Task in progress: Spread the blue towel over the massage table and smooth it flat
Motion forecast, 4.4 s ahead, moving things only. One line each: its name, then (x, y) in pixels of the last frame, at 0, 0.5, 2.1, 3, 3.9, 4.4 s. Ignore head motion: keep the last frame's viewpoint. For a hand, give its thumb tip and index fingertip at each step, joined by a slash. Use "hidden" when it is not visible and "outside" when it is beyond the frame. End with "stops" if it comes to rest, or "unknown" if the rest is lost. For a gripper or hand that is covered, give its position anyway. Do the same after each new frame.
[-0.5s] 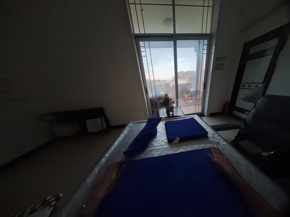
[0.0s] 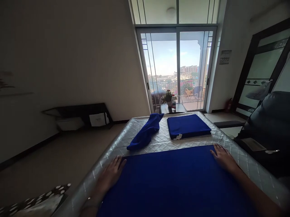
large blue towel: (171, 181) (174, 181) (172, 178) (172, 179) (173, 177) (174, 175)
right hand: (212, 152)/(215, 145) (197, 156)/(196, 147) (212, 151)/(215, 144) (214, 150)/(215, 144) (173, 163)/(167, 151) (213, 152)/(214, 145)

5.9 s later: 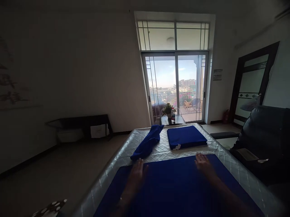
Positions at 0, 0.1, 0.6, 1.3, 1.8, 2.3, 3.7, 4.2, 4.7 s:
left hand: (148, 168)/(145, 160) (159, 169)/(156, 161) (176, 171)/(172, 163) (126, 174)/(122, 168) (128, 174)/(122, 168) (135, 168)/(128, 165) (127, 172)/(126, 167) (124, 175)/(129, 169) (124, 176)/(128, 168)
right hand: (195, 162)/(193, 155) (186, 165)/(184, 157) (171, 172)/(171, 163) (211, 161)/(214, 155) (211, 161)/(214, 155) (206, 160)/(203, 154) (208, 161)/(208, 155) stops

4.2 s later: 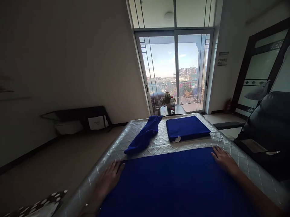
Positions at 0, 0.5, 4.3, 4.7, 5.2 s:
left hand: (118, 172)/(124, 164) (119, 172)/(123, 163) (132, 166)/(127, 160) (172, 169)/(169, 159) (162, 168)/(159, 159)
right hand: (213, 154)/(213, 147) (214, 155)/(213, 147) (208, 156)/(206, 149) (172, 168)/(171, 158) (185, 162)/(187, 153)

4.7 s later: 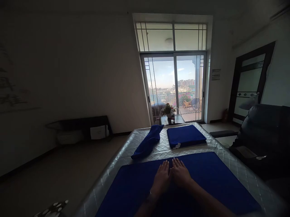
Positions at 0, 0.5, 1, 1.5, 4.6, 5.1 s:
left hand: (173, 170)/(170, 162) (164, 170)/(161, 162) (133, 171)/(128, 166) (170, 174)/(167, 164) (157, 180)/(158, 181) (171, 180)/(169, 192)
right hand: (173, 169)/(172, 161) (184, 164)/(186, 157) (207, 160)/(209, 154) (176, 172)/(175, 162) (185, 170)/(183, 162) (176, 177)/(176, 165)

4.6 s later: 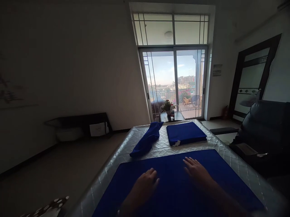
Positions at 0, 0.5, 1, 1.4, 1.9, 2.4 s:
left hand: (156, 179)/(156, 179) (170, 179)/(168, 190) (170, 179)/(168, 191) (169, 180)/(168, 192) stops
right hand: (185, 169)/(183, 160) (176, 176)/(176, 163) (175, 175)/(174, 163) (174, 178)/(172, 165) (173, 180)/(168, 167) (173, 181)/(167, 170)

